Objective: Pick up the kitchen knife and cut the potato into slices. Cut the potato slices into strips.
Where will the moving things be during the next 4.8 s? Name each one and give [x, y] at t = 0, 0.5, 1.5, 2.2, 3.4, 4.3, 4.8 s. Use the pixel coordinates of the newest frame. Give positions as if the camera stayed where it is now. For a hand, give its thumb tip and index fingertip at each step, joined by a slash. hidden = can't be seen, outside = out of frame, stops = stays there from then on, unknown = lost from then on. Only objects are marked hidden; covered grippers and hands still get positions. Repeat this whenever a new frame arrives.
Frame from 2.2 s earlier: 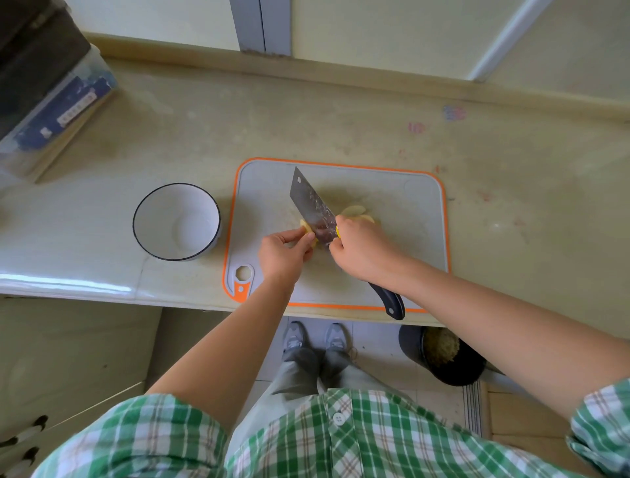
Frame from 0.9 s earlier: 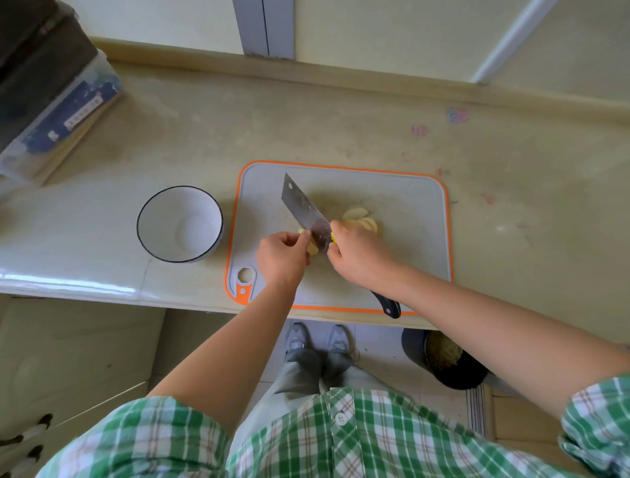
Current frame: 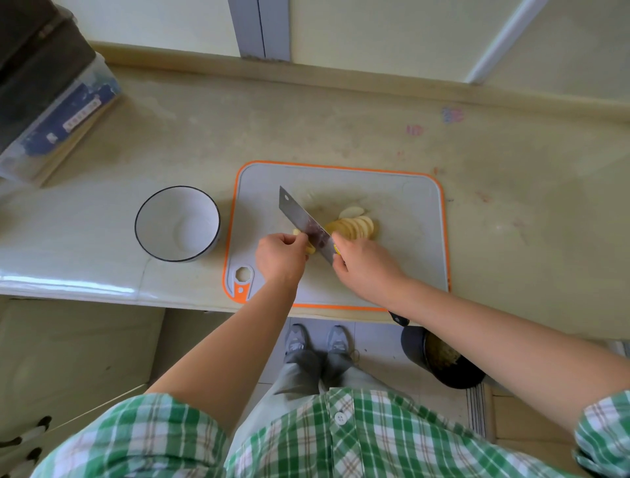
kitchen cleaver with black handle: [316, 234] [310, 227] [303, 223] [328, 211] [400, 218] [405, 226] [353, 221]
potato, sliced into rounds: [308, 244] [307, 243] [298, 240] [296, 225] [342, 235] [342, 229] [278, 220]
small stack of round potato slices: hidden hidden hidden hidden [365, 226] [364, 228] [336, 225]
pale oval potato slice: [351, 212] [351, 212] [351, 212] [351, 212] [351, 212] [351, 212] [336, 206]
left hand: [301, 235]/[309, 247] [298, 232]/[300, 246] [291, 218]/[290, 239] [288, 227]/[280, 224] [348, 252]/[338, 214] [350, 239]/[342, 213] [289, 223]/[272, 203]
right hand: [336, 250]/[342, 250] [332, 243]/[338, 243] [321, 242]/[323, 242] [340, 228]/[352, 230] [406, 235]/[407, 239] [413, 244]/[418, 249] [363, 243]/[364, 239]

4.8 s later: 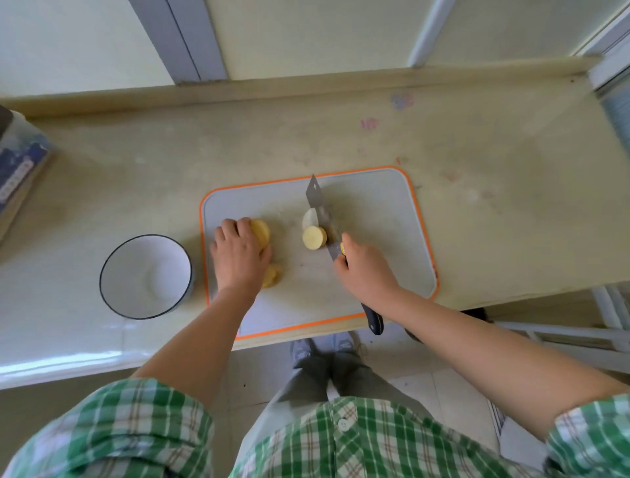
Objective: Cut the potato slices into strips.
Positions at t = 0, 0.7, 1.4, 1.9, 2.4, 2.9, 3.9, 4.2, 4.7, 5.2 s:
kitchen cleaver with black handle: [330, 232] [300, 222] [348, 197] [395, 204] [391, 212] [384, 227] [378, 227] [375, 228] [368, 225] [382, 222]
potato, sliced into rounds: [255, 242] [242, 242] [231, 249] stops
batch of potato slices, later strips and cubes: hidden [262, 235] [266, 208] [354, 228] [344, 237] [357, 238] stops
small stack of round potato slices: [314, 238] [287, 240] stops
pale oval potato slice: [310, 218] [280, 221] stops
left hand: [266, 246]/[244, 229] [267, 255]/[250, 218] [277, 218]/[253, 201] [362, 230]/[348, 233] [356, 249]/[338, 216] [364, 253]/[343, 232] [350, 240]/[346, 238] stops
right hand: [344, 252]/[345, 246] [316, 244]/[319, 240] [361, 217]/[367, 219] [409, 224]/[414, 226] [407, 230]/[414, 233] [401, 246]/[403, 246] [394, 244]/[404, 245] [395, 249]/[403, 254] [384, 250]/[391, 252] [395, 234]/[399, 234]

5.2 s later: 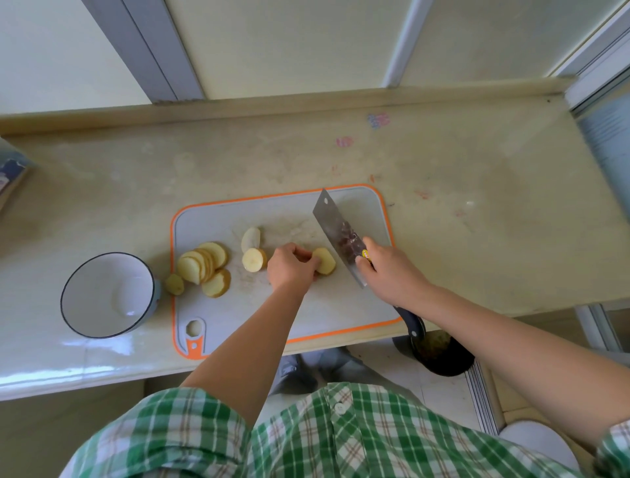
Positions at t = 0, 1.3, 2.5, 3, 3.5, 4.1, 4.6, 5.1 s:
kitchen cleaver with black handle: [346, 241] [338, 248] [332, 246] [328, 251] [328, 246] [327, 252] [321, 252] [338, 238]
left hand: [319, 257]/[311, 258] [320, 259]/[312, 259] [315, 261]/[309, 260] [317, 262]/[313, 261] [314, 262]/[311, 261] [314, 265]/[312, 268] [315, 265]/[313, 269] [306, 243]/[303, 265]
right hand: [359, 254]/[364, 254] [350, 261]/[355, 262] [347, 259]/[353, 261] [342, 269]/[346, 271] [341, 261]/[346, 259] [342, 268]/[348, 271] [335, 273]/[338, 264] [352, 251]/[369, 257]

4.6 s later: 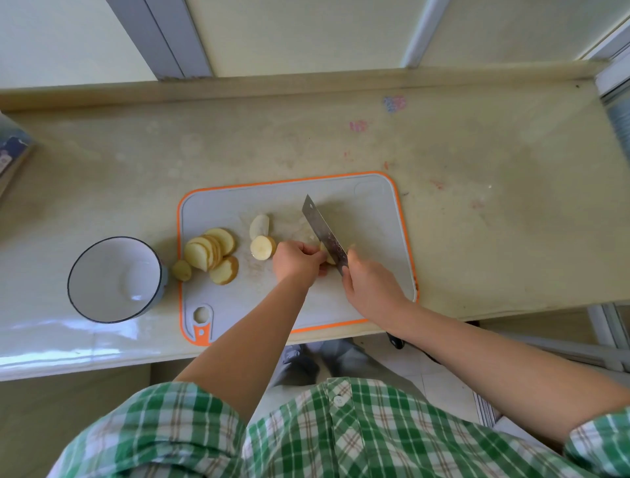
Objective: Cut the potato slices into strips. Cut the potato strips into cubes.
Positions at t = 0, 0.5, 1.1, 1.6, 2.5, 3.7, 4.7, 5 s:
kitchen cleaver with black handle: [331, 241] [349, 228] [314, 246] [345, 201] [379, 198] [363, 213] [352, 227] [351, 210]
batch of potato slices, later strips and cubes: [328, 255] [343, 250] [343, 250] [343, 250] [325, 233] stops
left hand: [324, 254]/[322, 258] [316, 232]/[312, 255] [294, 231]/[313, 253] [331, 187]/[335, 211] [317, 249]/[308, 214] [323, 261]/[314, 240] [326, 247]/[313, 222] [323, 246]/[315, 232]
right hand: [345, 264]/[348, 254] [363, 242]/[382, 249] [332, 251]/[317, 238] [373, 234]/[359, 213] [401, 230]/[391, 228] [388, 247]/[387, 247] [367, 250]/[378, 259] [371, 230]/[377, 237]

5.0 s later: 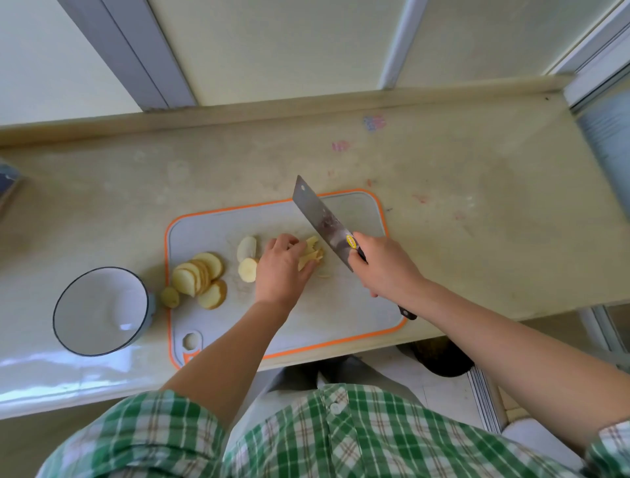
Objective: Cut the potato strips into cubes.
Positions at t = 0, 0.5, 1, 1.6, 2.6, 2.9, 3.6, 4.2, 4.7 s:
kitchen cleaver with black handle: [335, 230] [334, 235] [334, 240] [328, 240] [325, 235] [322, 245] [319, 250] [327, 246] [320, 250]
batch of potato slices, later strips and cubes: [309, 253] [311, 257] [313, 261] [313, 264] [312, 262] [313, 263] [312, 264] [312, 260] [314, 265]
left hand: [310, 265]/[302, 251] [310, 286]/[303, 275] [323, 278]/[303, 248] [318, 258]/[304, 246] [321, 266]/[301, 245] [320, 275]/[303, 249] [320, 274]/[304, 249] [321, 273]/[300, 244] [311, 291]/[300, 258]
right hand: [356, 248]/[361, 255] [358, 252]/[366, 262] [356, 258]/[364, 267] [348, 256]/[357, 262] [344, 254]/[351, 260] [340, 264]/[345, 270] [335, 274]/[338, 278] [345, 268]/[350, 275] [337, 270]/[339, 271]

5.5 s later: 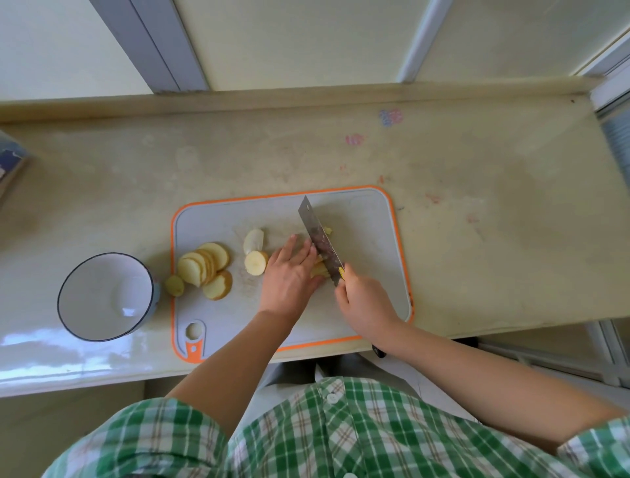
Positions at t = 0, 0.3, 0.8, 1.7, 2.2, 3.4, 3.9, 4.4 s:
batch of potato slices, later strips and cubes: [319, 262] [316, 262] [314, 265] [311, 266] [310, 267] [308, 267] [332, 244] [354, 238]
left hand: [317, 285]/[308, 255] [316, 281]/[304, 255] [314, 286]/[306, 267] [311, 282]/[298, 262] [312, 283]/[297, 267] [303, 283]/[291, 267] [273, 278]/[275, 254] [284, 273]/[287, 255]
right hand: [340, 279]/[342, 273] [347, 266]/[352, 272] [338, 279]/[339, 279] [334, 277]/[336, 279] [329, 282]/[331, 270] [331, 272]/[331, 274] [339, 277]/[339, 278] [350, 268]/[351, 272]

